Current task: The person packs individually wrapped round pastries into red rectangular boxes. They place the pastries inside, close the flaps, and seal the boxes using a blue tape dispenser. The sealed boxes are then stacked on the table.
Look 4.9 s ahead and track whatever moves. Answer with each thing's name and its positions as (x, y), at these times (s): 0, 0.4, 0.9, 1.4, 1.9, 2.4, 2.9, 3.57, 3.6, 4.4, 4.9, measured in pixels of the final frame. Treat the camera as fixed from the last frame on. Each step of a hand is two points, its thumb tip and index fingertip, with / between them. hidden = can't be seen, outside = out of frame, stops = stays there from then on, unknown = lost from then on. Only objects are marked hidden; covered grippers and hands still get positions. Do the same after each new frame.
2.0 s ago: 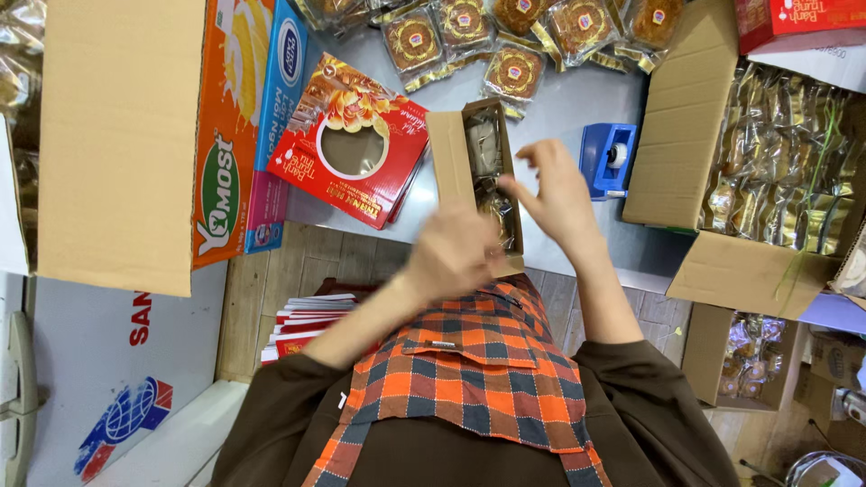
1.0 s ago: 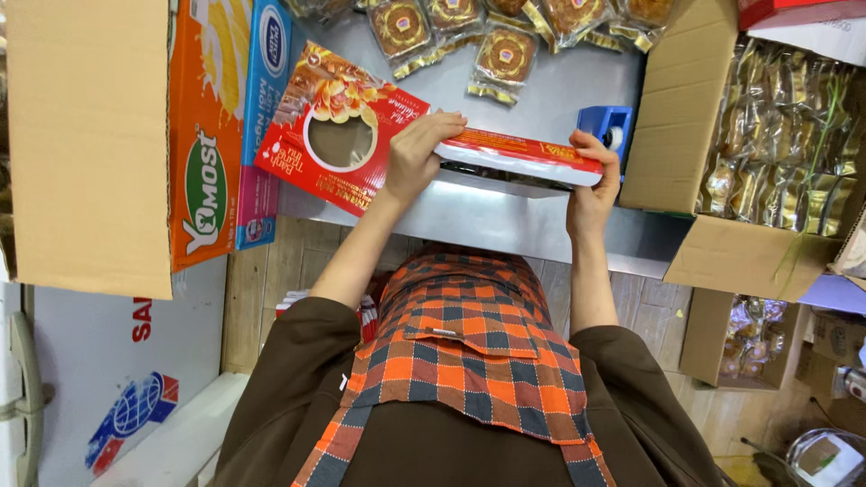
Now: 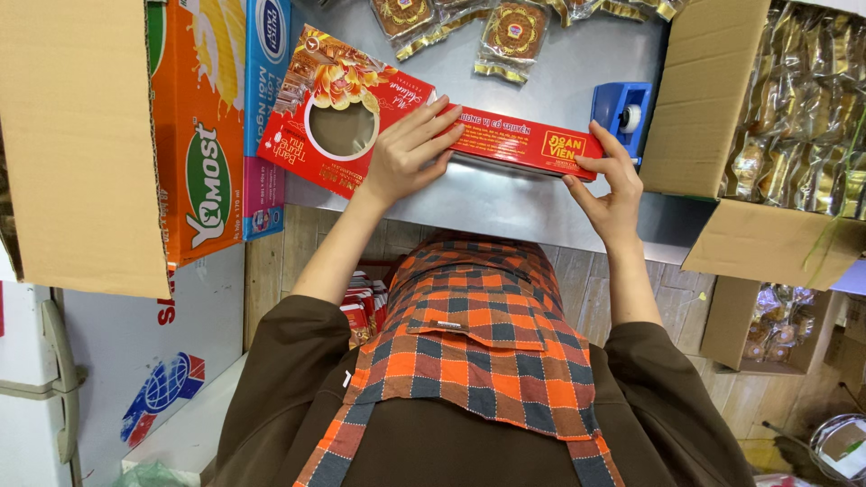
red pastry box with round window: (517, 143) (519, 144) (515, 133) (517, 124) (513, 124) (510, 124) (509, 125) (510, 122) (510, 122) (512, 119) (525, 119)
left hand: (449, 147)/(460, 127) (489, 156)/(500, 143) (548, 159)/(583, 126) (548, 141)/(579, 101) (548, 141)/(576, 101) (546, 138)/(569, 97) (530, 131)/(582, 111) (523, 133)/(584, 120) (522, 134)/(584, 120) (541, 135)/(563, 91) (470, 173)/(491, 114)
right hand: (561, 176)/(581, 158) (567, 174)/(580, 161) (643, 144)/(658, 131) (630, 162)/(625, 166) (628, 160)/(635, 165) (578, 129)/(565, 145) (575, 136)/(563, 150) (536, 157)/(536, 174) (529, 163)/(532, 182) (610, 167)/(610, 172) (595, 167)/(595, 171)

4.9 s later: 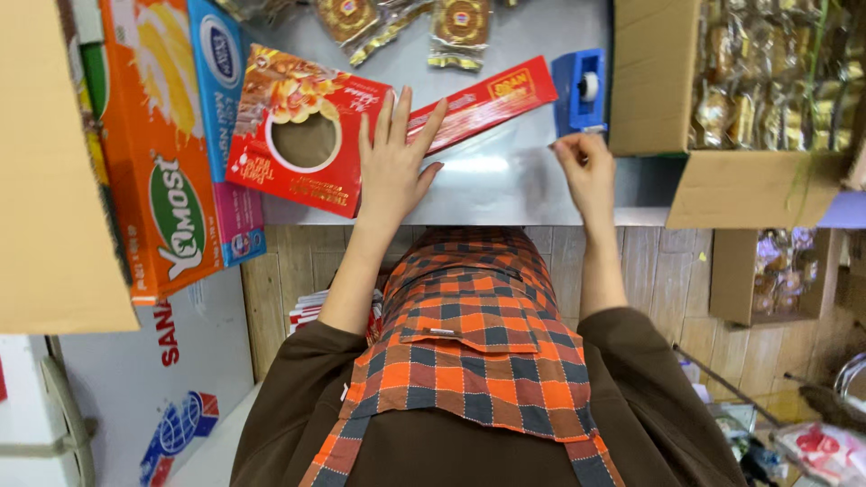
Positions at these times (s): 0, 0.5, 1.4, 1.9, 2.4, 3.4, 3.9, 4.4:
red pastry box with round window: (476, 107) (453, 108) (454, 111) (465, 108) (464, 106) (495, 159) (647, 28) outside
left hand: (434, 168)/(440, 107) (439, 162)/(432, 135) (444, 179)/(435, 151) (456, 162)/(442, 150) (451, 153)/(430, 126) (468, 245)/(465, 202) (403, 183)/(395, 161) (420, 188)/(413, 169)
right hand: (558, 145)/(559, 148) (453, 154)/(449, 164) (455, 159)/(457, 167) (458, 164)/(454, 172) (532, 104)/(547, 85) (528, 167)/(542, 149) (717, 63)/(695, 35) outside

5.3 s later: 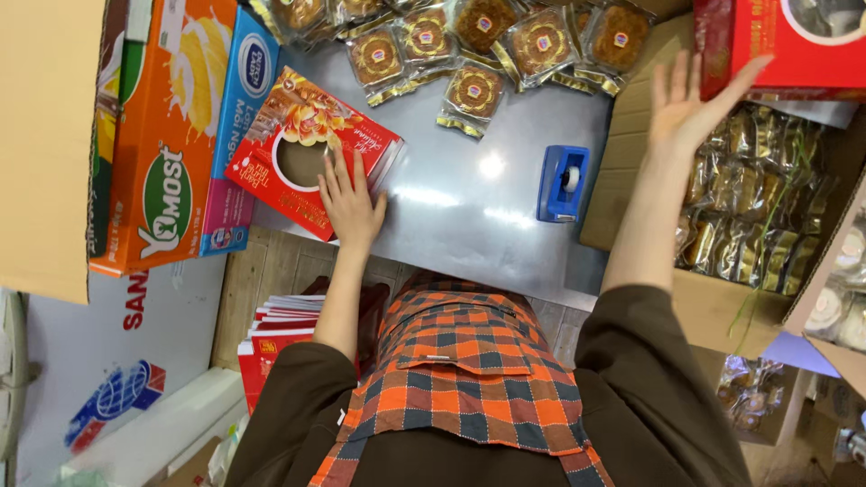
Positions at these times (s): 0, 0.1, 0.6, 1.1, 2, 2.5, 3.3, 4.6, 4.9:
red pastry box with round window: (798, 43) (821, 50) (699, 144) (544, 223) (842, 42) (709, 43) (709, 43) hidden hidden
red pastry box with round window: (311, 152) (311, 152) (311, 152) (311, 152) (311, 152) (286, 154) (368, 239) (414, 227) (426, 237)
red pastry box with round window: (713, 47) (713, 47) (713, 47) (748, 56) (747, 68) (747, 68) (747, 68) hidden hidden
left hand: (385, 192)/(354, 150) (388, 189)/(358, 147) (484, 177)/(466, 107) (412, 200)/(445, 207) (438, 143)/(465, 138) (352, 193)/(308, 147) (368, 239)/(358, 169) (455, 225)/(457, 184) (470, 235)/(474, 194)
right hand: (755, 76)/(734, 65) (780, 62)/(764, 55) (679, 217)/(690, 182) (789, 70)/(732, 90) (849, 47)/(813, 70) (544, 179)/(553, 186) (472, 278)/(500, 223) (538, 238)/(549, 242) (495, 224)/(497, 229)

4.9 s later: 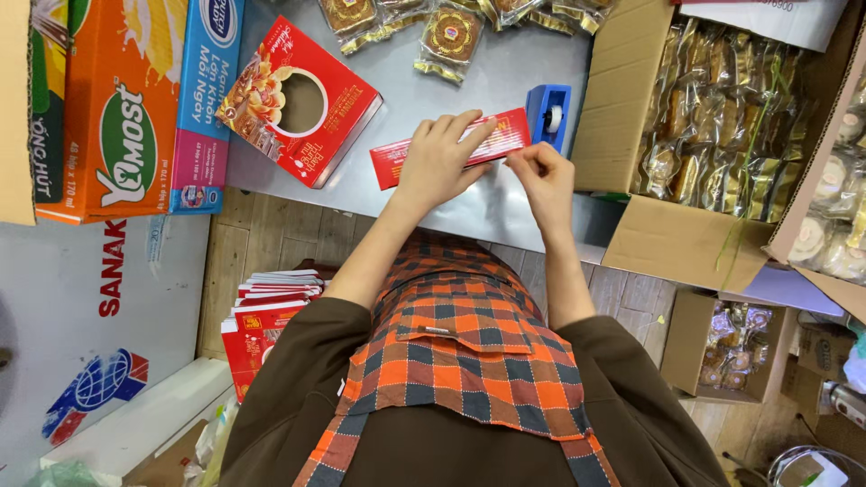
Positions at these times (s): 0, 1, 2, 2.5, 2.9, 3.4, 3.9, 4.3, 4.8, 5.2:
red pastry box with round window: (451, 149) (460, 151) (468, 146) (475, 138) (465, 134) (456, 128) (456, 122) (461, 117) (469, 121) (450, 159)
left hand: (486, 168)/(491, 120) (481, 155)/(522, 141) (511, 154)/(506, 118) (463, 186)/(448, 120) (440, 190)/(431, 157) (440, 187)/(444, 168) (449, 190)/(440, 162) (452, 169)/(439, 166) (443, 174)/(419, 126) (424, 239)/(426, 210)
right hand: (511, 157)/(512, 164) (502, 155)/(498, 178) (556, 169)/(555, 173) (531, 191)/(538, 193) (454, 180)/(453, 183) (453, 179)/(457, 183) (449, 176)/(455, 191) (449, 200)/(465, 215) (501, 167)/(474, 170) (511, 167)/(518, 131)

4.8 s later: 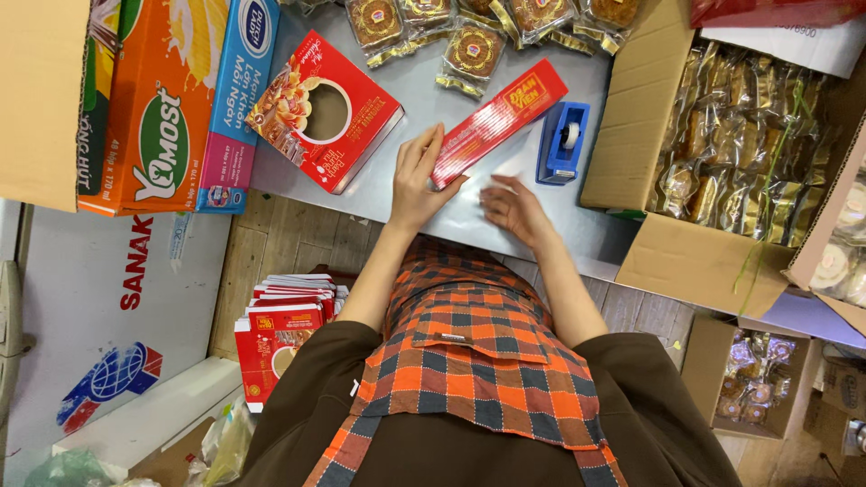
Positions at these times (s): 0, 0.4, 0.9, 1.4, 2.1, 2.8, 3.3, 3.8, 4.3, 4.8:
red pastry box with round window: (498, 123) (475, 158) (461, 181) (473, 155) (467, 155) (477, 168) (485, 165) (491, 166) (509, 185) (495, 166)
wrapped round pastry: (472, 53) (472, 53) (472, 53) (472, 53) (472, 53) (472, 53) (472, 53) (488, 51) (526, 84) (515, 177)
left hand: (464, 179)/(443, 130) (442, 241)/(446, 212) (464, 203)/(468, 162) (477, 158)/(481, 139) (450, 130)/(421, 94) (438, 93)/(446, 67) (456, 105)/(454, 71) (458, 110)/(458, 92) (515, 148)/(467, 34) (488, 140)/(498, 81)
right hand: (520, 175)/(492, 177) (530, 175)/(538, 140) (505, 220)/(519, 177) (490, 222)/(527, 177) (483, 225)/(515, 187) (520, 228)/(539, 229) (498, 63)/(502, 79) (503, 51)/(522, 53) (560, 89)/(569, 6) (527, 192)/(527, 179)

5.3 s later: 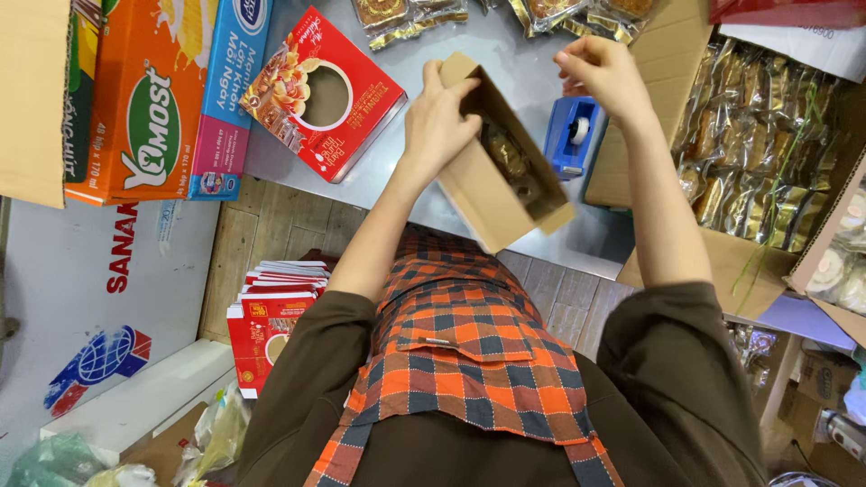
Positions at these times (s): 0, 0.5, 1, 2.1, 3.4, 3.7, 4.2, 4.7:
red pastry box with round window: (501, 156) (458, 107) (470, 137) (474, 134) (494, 116) (474, 79) (483, 67) (510, 7)
wrapped round pastry: (506, 153) (489, 144) (472, 136) hidden (604, 48) (674, 39) (612, 64) (483, 92)
wrapped round pastry: (555, 8) outside (537, 1) (349, 190) (416, 206) stops
left hand: (467, 115)/(472, 80) (391, 52)/(395, 41) (421, 85)/(427, 83) (320, 184)/(336, 167) (480, 138)/(496, 114) (475, 102)/(498, 32) (480, 29)/outside (459, 69)/(491, 58)
right hand: (560, 59)/(562, 61) (549, 5)/(549, 26) outside/(575, 14) (484, 140)/(468, 131) (679, 78)/(707, 46) (737, 82)/(778, 47) (682, 85)/(697, 53) (528, 81)/(537, 55)

